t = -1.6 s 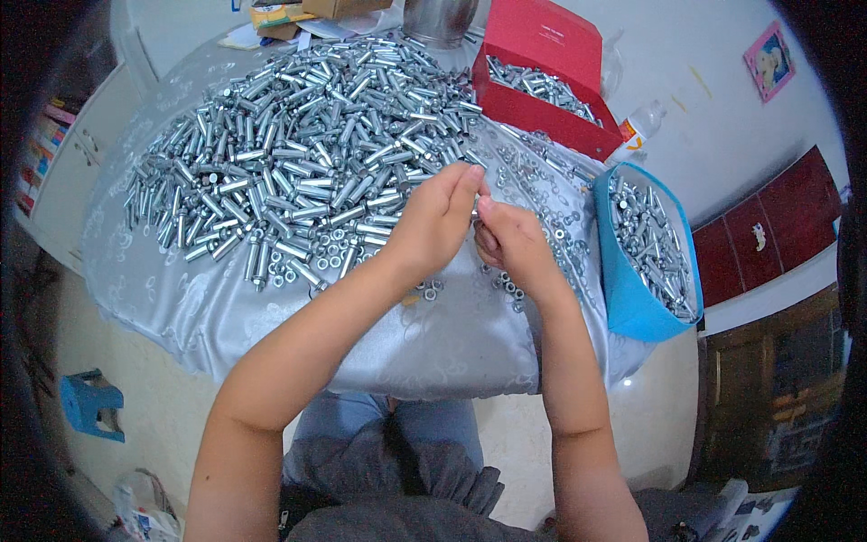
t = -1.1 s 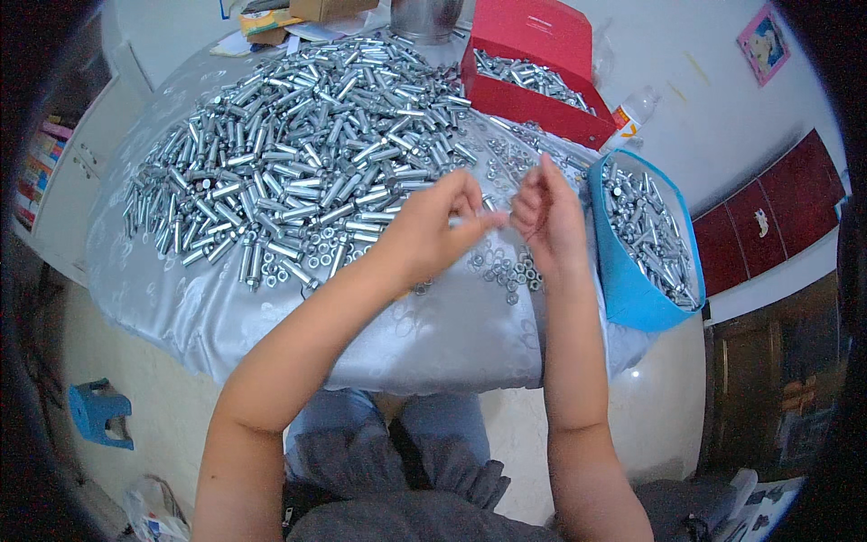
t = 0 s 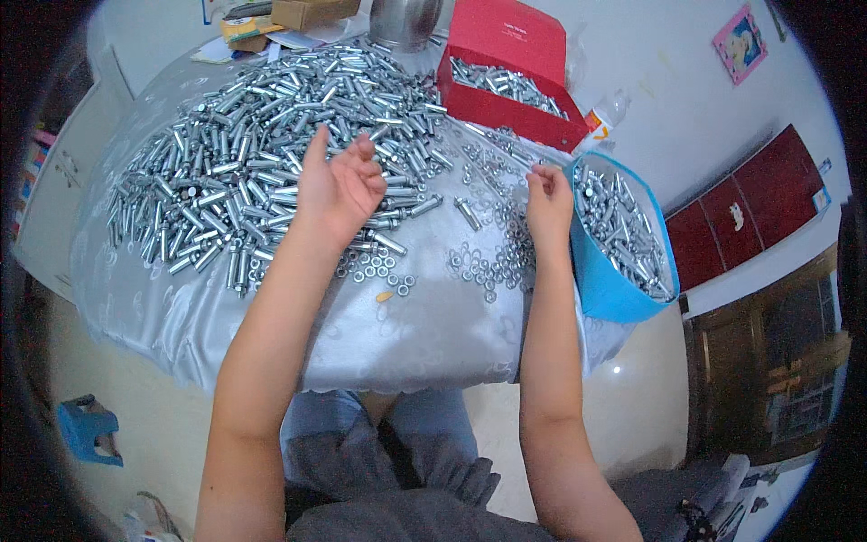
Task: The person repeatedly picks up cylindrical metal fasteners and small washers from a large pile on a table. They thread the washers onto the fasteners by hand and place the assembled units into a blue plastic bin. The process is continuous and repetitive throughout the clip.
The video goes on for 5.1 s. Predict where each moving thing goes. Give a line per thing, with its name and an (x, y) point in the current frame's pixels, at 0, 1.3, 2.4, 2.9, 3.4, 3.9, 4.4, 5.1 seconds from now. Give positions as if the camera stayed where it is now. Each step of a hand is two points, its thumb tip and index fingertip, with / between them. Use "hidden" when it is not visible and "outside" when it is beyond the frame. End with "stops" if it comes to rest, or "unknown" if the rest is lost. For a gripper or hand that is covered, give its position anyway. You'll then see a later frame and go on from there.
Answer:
steel anchor sleeve: hidden hidden (517, 156) (495, 163) (475, 185) (474, 187) (469, 196) (450, 205)
threaded steel bolt: hidden hidden hidden (405, 136) (429, 196) (414, 197) (437, 201) (421, 199)
left hand: (331, 128)/(368, 138) (302, 155)/(306, 139) (295, 144)/(298, 144) (404, 137)/(402, 128) (455, 198)/(453, 192) (453, 192)/(449, 189) (438, 182)/(438, 187) (424, 170)/(422, 175)
right hand: (531, 175)/(534, 172) (519, 166)/(524, 159) (515, 163)/(504, 166) (492, 169)/(483, 174) (468, 193)/(460, 183) (470, 192)/(459, 179) (464, 203)/(453, 189) (444, 217)/(437, 196)

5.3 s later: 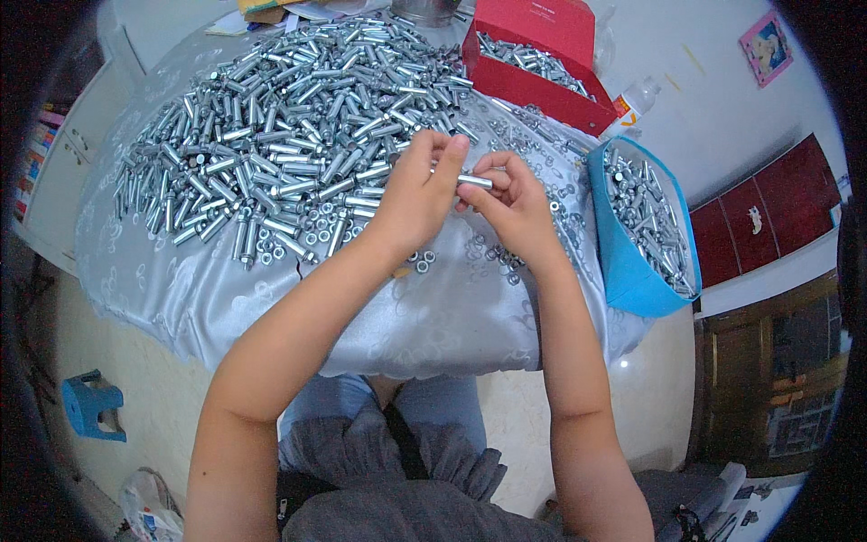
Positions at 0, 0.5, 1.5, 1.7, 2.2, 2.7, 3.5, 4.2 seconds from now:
steel anchor sleeve: (475, 182) (443, 165) hidden hidden hidden hidden hidden hidden
threaded steel bolt: (436, 168) (439, 167) hidden hidden (475, 179) (470, 179) hidden hidden
small steel washer: hidden hidden hidden (516, 176) (483, 175) (475, 177) hidden hidden
left hand: (463, 141)/(455, 153) (482, 155)/(470, 171) (444, 131)/(450, 150) (450, 135)/(454, 154) (475, 164)/(475, 183) (472, 163)/(462, 182) (478, 161)/(474, 188) (481, 172)/(476, 197)
right hand: (465, 192)/(467, 177) (477, 182)/(474, 166) (525, 186)/(529, 174) (517, 184)/(521, 174) (492, 175)/(489, 167) (483, 179)/(485, 178) (526, 229)/(529, 220) (505, 214)/(510, 213)

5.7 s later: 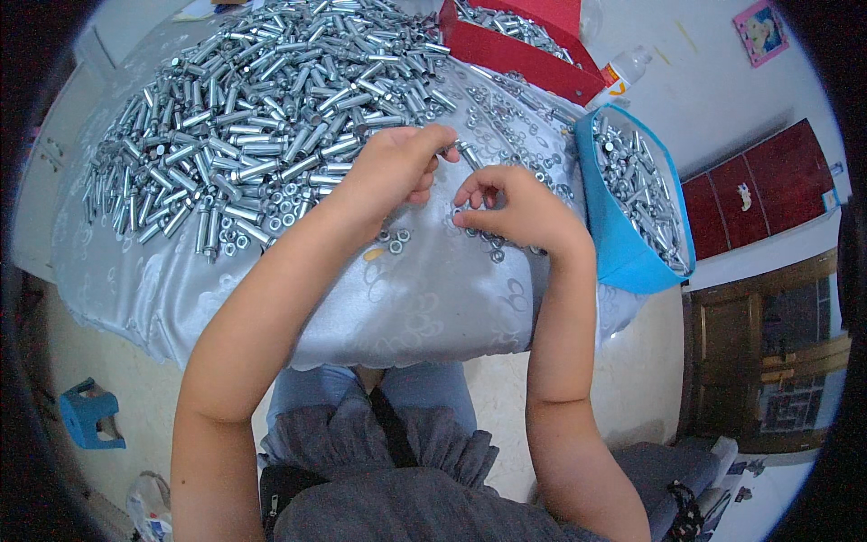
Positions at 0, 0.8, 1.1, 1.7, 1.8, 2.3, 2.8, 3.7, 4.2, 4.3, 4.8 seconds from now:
steel anchor sleeve: hidden hidden hidden hidden hidden (435, 151) (438, 155) (442, 164) (446, 223) (447, 241) (451, 316)
threaded steel bolt: hidden (455, 158) (453, 162) (450, 175) (450, 173) (442, 152) (445, 155) (444, 164) (454, 163) (455, 175) (463, 332)
small steel washer: hidden hidden hidden (453, 175) (453, 173) (443, 151) (447, 154) hidden hidden hidden (473, 349)
steel hex nut: (458, 213) (470, 156) (468, 156) (464, 177) (461, 173) (458, 155) (457, 157) (455, 167) (466, 241) (469, 264) (478, 352)
left hand: (453, 133)/(451, 161) (456, 145)/(457, 172) (461, 149)/(451, 173) (463, 143)/(461, 179) (468, 138)/(465, 178) (435, 114)/(438, 147) (440, 118)/(439, 155) (446, 129)/(440, 166) (450, 129)/(439, 147) (460, 139)/(445, 148) (465, 344)/(454, 345)
right hand: (465, 224)/(471, 208) (482, 162)/(482, 150) (478, 163)/(473, 154) (474, 175)/(465, 166) (472, 172)/(462, 160) (459, 172)/(459, 149) (461, 182)/(469, 153) (455, 189)/(471, 173) (454, 155)/(454, 182) (467, 144)/(463, 194) (549, 109)/(537, 133)

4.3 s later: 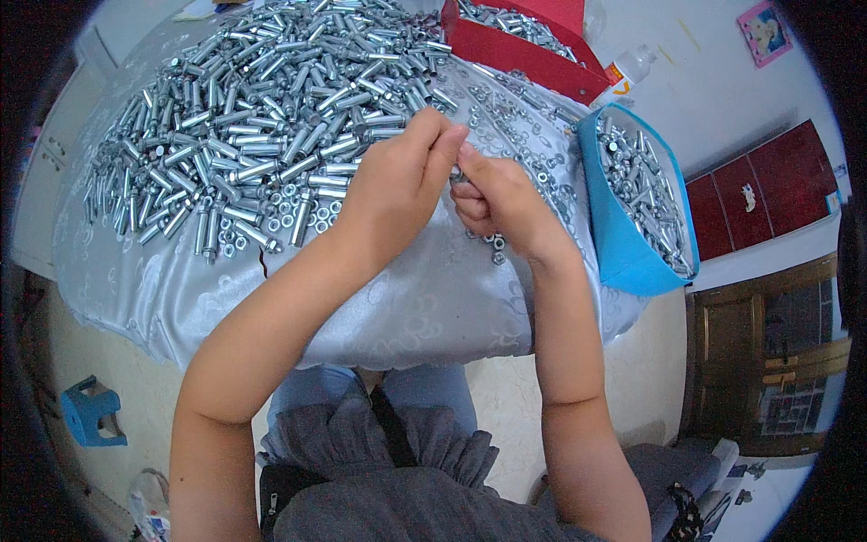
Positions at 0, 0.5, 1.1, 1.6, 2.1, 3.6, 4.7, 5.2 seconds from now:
steel anchor sleeve: (447, 242) (450, 318) hidden hidden hidden hidden hidden hidden
threaded steel bolt: (455, 175) (462, 334) hidden hidden hidden hidden hidden hidden
steel hex nut: (469, 266) (478, 355) hidden hidden hidden hidden hidden hidden
steel anchor sleeve: hidden hidden hidden hidden hidden (496, 110) (478, 104) (456, 105)
threaded steel bolt: hidden hidden hidden hidden hidden hidden (330, 57) (394, 123)
left hand: (459, 138)/(445, 147) (465, 347)/(454, 347) (338, 49)/(421, 77) (284, 62)/(347, 57) (317, 65)/(379, 72) (231, 76)/(214, 79) (328, 24)/(337, 40) (431, 117)/(427, 120)
right hand: (467, 144)/(463, 195) (551, 108)/(539, 133) (553, 109)/(545, 133) (545, 118)/(550, 116) (524, 113)/(526, 91) (514, 107)/(513, 100) (504, 107)/(497, 98) (486, 103)/(480, 93)

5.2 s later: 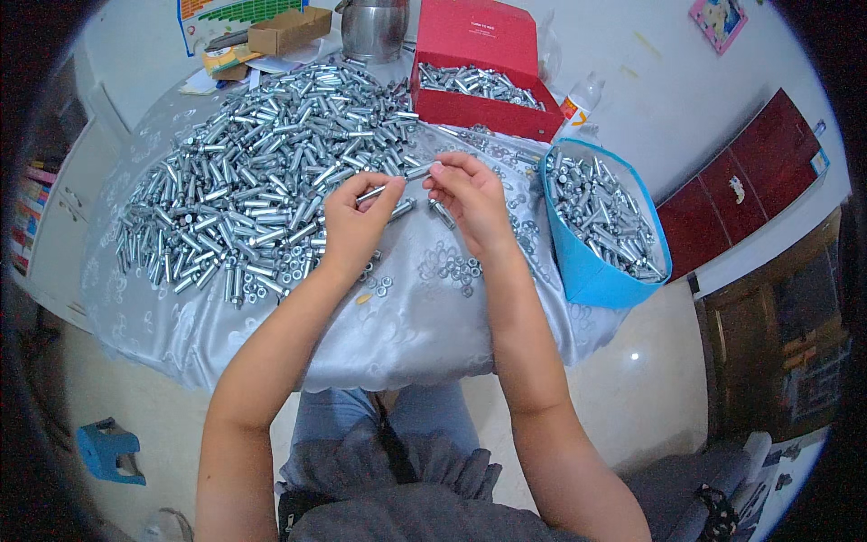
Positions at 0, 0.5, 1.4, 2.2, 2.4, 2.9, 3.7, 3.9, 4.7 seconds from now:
steel anchor sleeve: (417, 172) (415, 177) (379, 206) (392, 216) (390, 214) hidden hidden hidden hidden
threaded steel bolt: (371, 192) (377, 195) (378, 206) (391, 216) (389, 214) hidden hidden hidden hidden
left hand: (398, 185)/(396, 187) (405, 186)/(398, 190) (412, 189)/(414, 204) (428, 204)/(425, 218) (424, 201)/(421, 216) (402, 182)/(403, 199) (398, 179)/(395, 198) (403, 182)/(398, 200) (405, 184)/(397, 206)
right hand: (439, 168)/(436, 158) (428, 176)/(431, 164) (475, 175)/(473, 164) (450, 192)/(456, 184) (453, 188)/(460, 184) (417, 181)/(415, 178) (406, 195)/(406, 189) (412, 195)/(410, 188) (452, 178)/(456, 174)

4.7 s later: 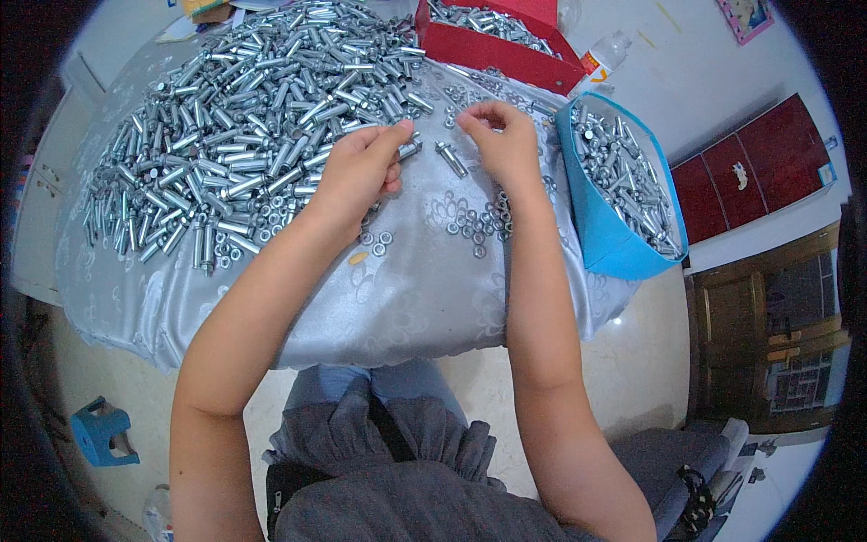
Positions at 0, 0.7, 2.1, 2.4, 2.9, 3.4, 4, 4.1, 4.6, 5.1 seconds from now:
threaded steel bolt: hidden hidden (408, 146) (406, 145) (409, 147) (405, 151) (411, 160) (413, 163) (407, 172) (398, 139)
steel hex nut: hidden hidden hidden (448, 146) (421, 139) (416, 145) (420, 161) (422, 164) (414, 174) (412, 138)
left hand: (412, 123)/(401, 148) (409, 123)/(406, 149) (410, 128)/(419, 144) (411, 128)/(419, 146) (410, 131)/(409, 150) (409, 134)/(407, 149) (422, 138)/(411, 159) (420, 138)/(419, 160) (420, 129)/(421, 168) (391, 110)/(401, 132)
right hand: (463, 122)/(468, 118) (426, 134)/(424, 128) (453, 158)/(454, 143) (452, 158)/(453, 140) (429, 141)/(427, 118) (426, 142)/(425, 121) (428, 157)/(424, 154) (428, 159)/(422, 155) (422, 177)/(420, 165) (421, 143)/(417, 127)

